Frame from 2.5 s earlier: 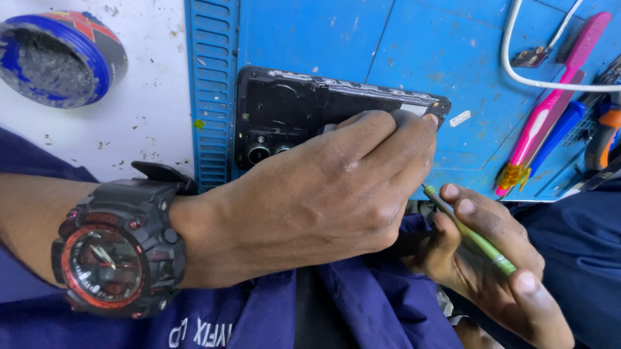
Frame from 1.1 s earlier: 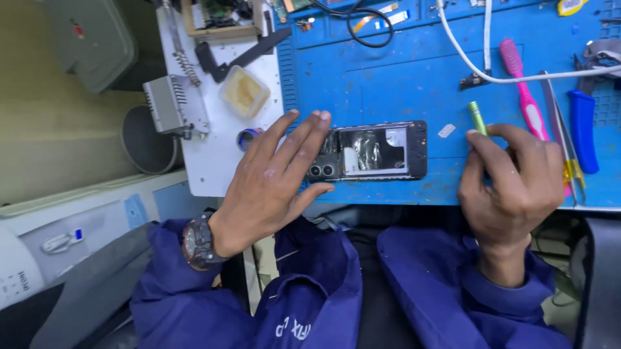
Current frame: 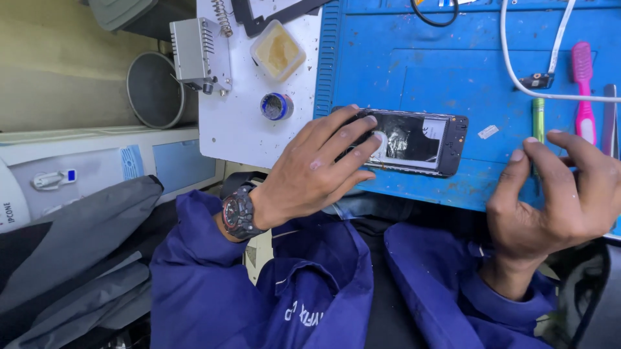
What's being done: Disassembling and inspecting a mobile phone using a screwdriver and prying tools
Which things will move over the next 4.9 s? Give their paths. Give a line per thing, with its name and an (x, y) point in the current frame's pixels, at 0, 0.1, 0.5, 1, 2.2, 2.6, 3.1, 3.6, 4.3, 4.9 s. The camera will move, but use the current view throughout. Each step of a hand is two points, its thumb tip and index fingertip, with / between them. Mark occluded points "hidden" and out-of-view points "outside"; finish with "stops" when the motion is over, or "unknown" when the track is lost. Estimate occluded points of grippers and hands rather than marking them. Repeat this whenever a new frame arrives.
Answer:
black smartphone body: (403, 142) (402, 141) (395, 137) (379, 136) (390, 119) (373, 118) (369, 117) stops
left hand: (377, 171)/(377, 137) (367, 167)/(369, 124) (361, 162)/(362, 112) (358, 167)/(354, 112) (368, 141)/(376, 123) (364, 142)/(370, 126) (360, 139)/(365, 130) (361, 138)/(365, 132) (355, 133)/(367, 131) (349, 133)/(365, 131)
right hand: (529, 147)/(525, 144) (522, 149)/(520, 146) (413, 181)/(428, 168) (412, 151)/(406, 145) (406, 136)/(418, 119) (363, 153)/(378, 138) (359, 145)/(374, 133) (361, 139)/(374, 137) (370, 137)/(375, 139) (363, 142)/(376, 136)

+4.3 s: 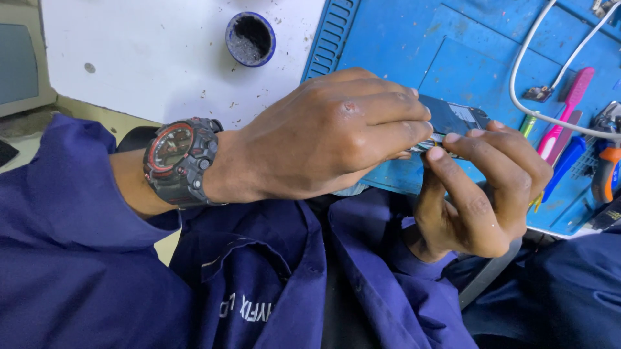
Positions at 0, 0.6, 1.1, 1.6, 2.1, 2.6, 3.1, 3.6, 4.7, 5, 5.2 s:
black smartphone body: (439, 121) (440, 120) (437, 119) (425, 124) (419, 125) (419, 123) (420, 124) (421, 124) (417, 123) (402, 127) (394, 130)
left hand: (408, 137)/(421, 136) (401, 136)/(420, 136) (401, 136)/(408, 137) (420, 145)/(417, 151) (424, 146)/(422, 154) (421, 139)/(409, 154) (421, 141)/(404, 158) (426, 141)/(406, 154) (420, 140)/(397, 157) (420, 156)/(430, 156) (385, 163)/(445, 124)
right hand: (436, 151)/(436, 153) (427, 157)/(437, 148) (431, 149)/(430, 146) (443, 149)/(438, 148) (450, 156)/(435, 156) (453, 157)/(435, 154) (450, 157)/(438, 155) (448, 155)/(434, 154) (451, 171)/(431, 156) (446, 178)/(444, 175) (447, 203)/(441, 184)

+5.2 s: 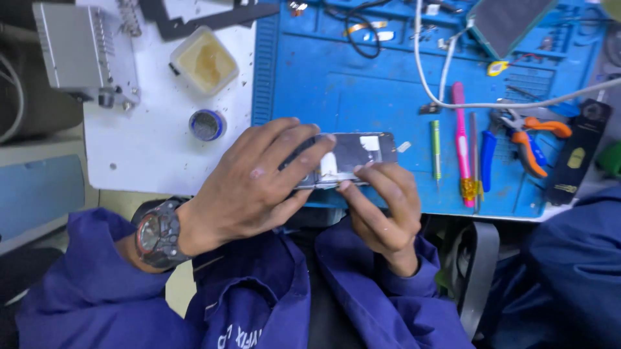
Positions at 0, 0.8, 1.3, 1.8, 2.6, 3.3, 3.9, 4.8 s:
black smartphone body: (338, 159) (337, 148) (335, 144) (335, 144) (335, 144) (335, 144) hidden hidden
teal phone back cover: (509, 19) (521, 8) outside (583, 74) (325, 235) (343, 176) (331, 161) (335, 160)
left hand: (309, 179)/(329, 141) (308, 203)/(326, 137) (324, 240)/(332, 158) (331, 233)/(336, 168) (298, 262)/(301, 209) (306, 216)/(303, 149) (291, 194)/(292, 132) (293, 189)/(298, 131)
right hand: (353, 195)/(345, 183) (486, 74)/(503, 56) outside outside (347, 266)/(351, 226) (350, 208)/(353, 167) (337, 192)/(342, 149) (347, 191)/(352, 148)

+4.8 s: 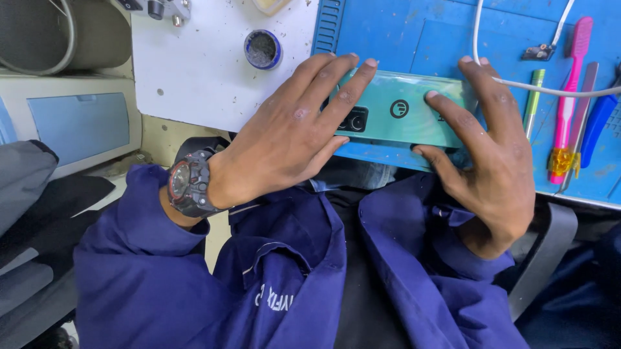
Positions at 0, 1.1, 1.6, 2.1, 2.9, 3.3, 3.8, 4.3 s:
black smartphone body: hidden (411, 107) (427, 84) (430, 83) (427, 94) (421, 98) (420, 102) (418, 113)
teal phone back cover: (406, 109) (433, 89) (439, 69) (437, 63) (444, 76) (424, 78) (418, 83) (417, 93)
left hand: (348, 139)/(372, 66) (366, 108)/(385, 69) (386, 80)/(402, 49) (389, 70)/(403, 41) (383, 84)/(402, 67) (380, 80)/(397, 68) (375, 85)/(394, 75) (375, 98)/(391, 85)
right hand: (414, 147)/(432, 95) (464, 117)/(468, 81) (480, 82)/(486, 48) (495, 80)/(528, 68) (493, 101)/(501, 104) (424, 90)/(412, 90) (426, 98)/(430, 92) (436, 96)/(442, 82)

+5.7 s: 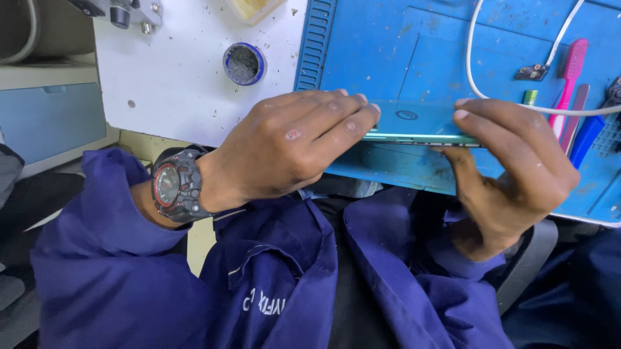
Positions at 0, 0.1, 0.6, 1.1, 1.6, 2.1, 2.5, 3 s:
black smartphone body: (408, 143) (415, 142) (414, 144) (414, 145) (414, 147) (413, 148) (409, 118) (410, 124)
teal phone back cover: (412, 120) (415, 120) (428, 123) (418, 123) (416, 139) (420, 135) (427, 79) (422, 86)
left hand: (355, 121)/(372, 115) (349, 120)/(372, 112) (354, 120)/(378, 114) (342, 122)/(369, 107) (362, 153)/(360, 122) (341, 150)/(367, 116) (348, 132)/(347, 50) (350, 139)/(349, 67)
right hand: (434, 139)/(454, 119) (459, 127)/(476, 115) (483, 123)/(491, 120) (479, 130)/(463, 118) (438, 144)/(469, 135) (441, 153)/(486, 136) (442, 179)/(498, 103) (440, 169)/(507, 103)

